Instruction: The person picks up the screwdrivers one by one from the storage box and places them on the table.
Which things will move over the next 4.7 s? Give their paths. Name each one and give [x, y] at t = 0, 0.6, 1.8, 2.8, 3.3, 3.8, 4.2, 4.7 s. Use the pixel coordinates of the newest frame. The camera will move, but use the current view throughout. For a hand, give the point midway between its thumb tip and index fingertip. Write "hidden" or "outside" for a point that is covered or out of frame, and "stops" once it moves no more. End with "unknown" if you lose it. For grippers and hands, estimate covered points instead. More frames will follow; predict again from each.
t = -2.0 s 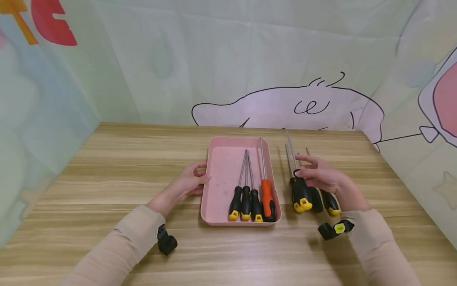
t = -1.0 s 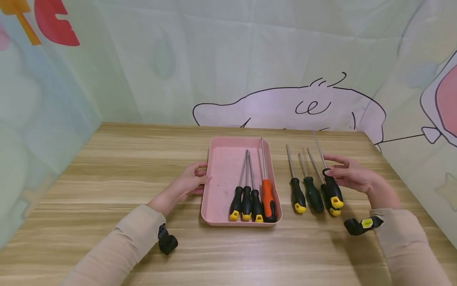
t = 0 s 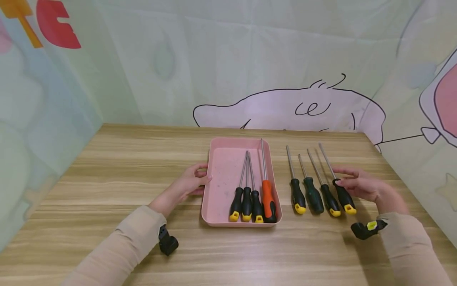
left hand: [204, 170] [203, 170] [203, 170] [204, 170] [204, 170] [204, 170] [200, 162] [209, 161]
right hand: [324, 176] [319, 180] [313, 164] [265, 185] stops

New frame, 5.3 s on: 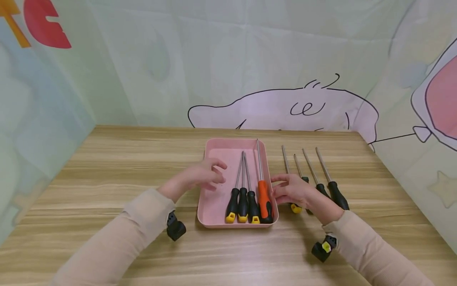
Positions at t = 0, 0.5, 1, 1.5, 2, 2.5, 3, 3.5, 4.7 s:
black and yellow screwdriver: [235, 191] [235, 191] [235, 191] [236, 192] [234, 192] [232, 191] [230, 185] [225, 177] [196, 175]
left hand: [217, 174] [223, 181] [228, 186] [229, 188] [228, 191] [225, 190] [224, 186] [219, 178] [191, 175]

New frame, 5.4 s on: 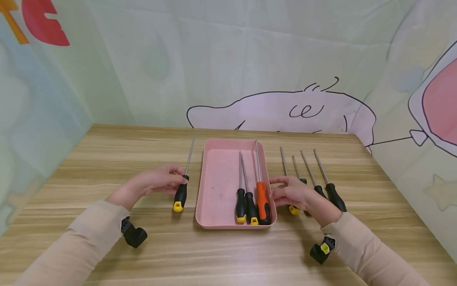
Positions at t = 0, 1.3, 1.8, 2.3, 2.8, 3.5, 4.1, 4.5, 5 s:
left hand: [180, 180] [181, 186] [180, 185] [179, 182] [178, 178] [183, 171] [192, 169] [196, 170] [203, 170]

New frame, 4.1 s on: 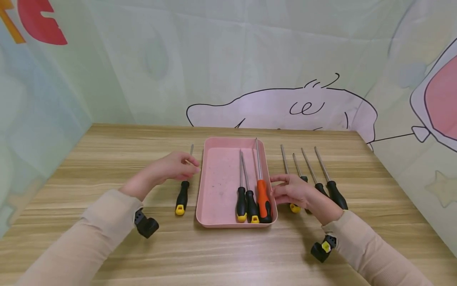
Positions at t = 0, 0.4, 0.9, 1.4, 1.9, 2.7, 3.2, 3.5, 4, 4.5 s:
left hand: [191, 168] [196, 169] [203, 169] [208, 169] [216, 169] [228, 171] [238, 173] [244, 176] [249, 179] [252, 182]

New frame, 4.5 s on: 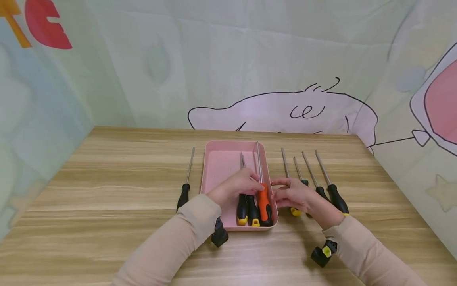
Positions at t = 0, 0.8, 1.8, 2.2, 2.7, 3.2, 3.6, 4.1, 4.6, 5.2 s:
orange and black screwdriver: [262, 187] [262, 186] [265, 184] [262, 179] [254, 173] [244, 170] [238, 168] [227, 167] [221, 166] [212, 162]
left hand: [253, 184] [257, 189] [260, 186] [256, 181] [248, 176] [239, 172] [232, 169] [222, 168] [216, 165] [207, 163]

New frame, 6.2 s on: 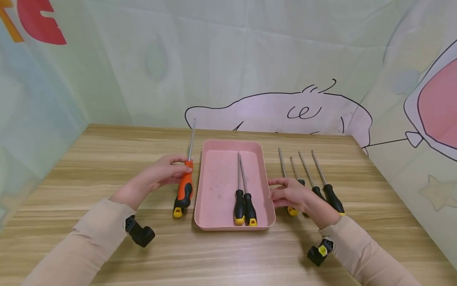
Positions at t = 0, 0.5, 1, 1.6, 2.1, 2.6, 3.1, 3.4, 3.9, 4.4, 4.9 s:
orange and black screwdriver: [189, 166] [179, 169] [172, 171] [168, 174] [167, 177] stops
left hand: [185, 166] [174, 168] [168, 170] [165, 174] [164, 178] [164, 179] [164, 178] [163, 177] [159, 176] [159, 165] [167, 161]

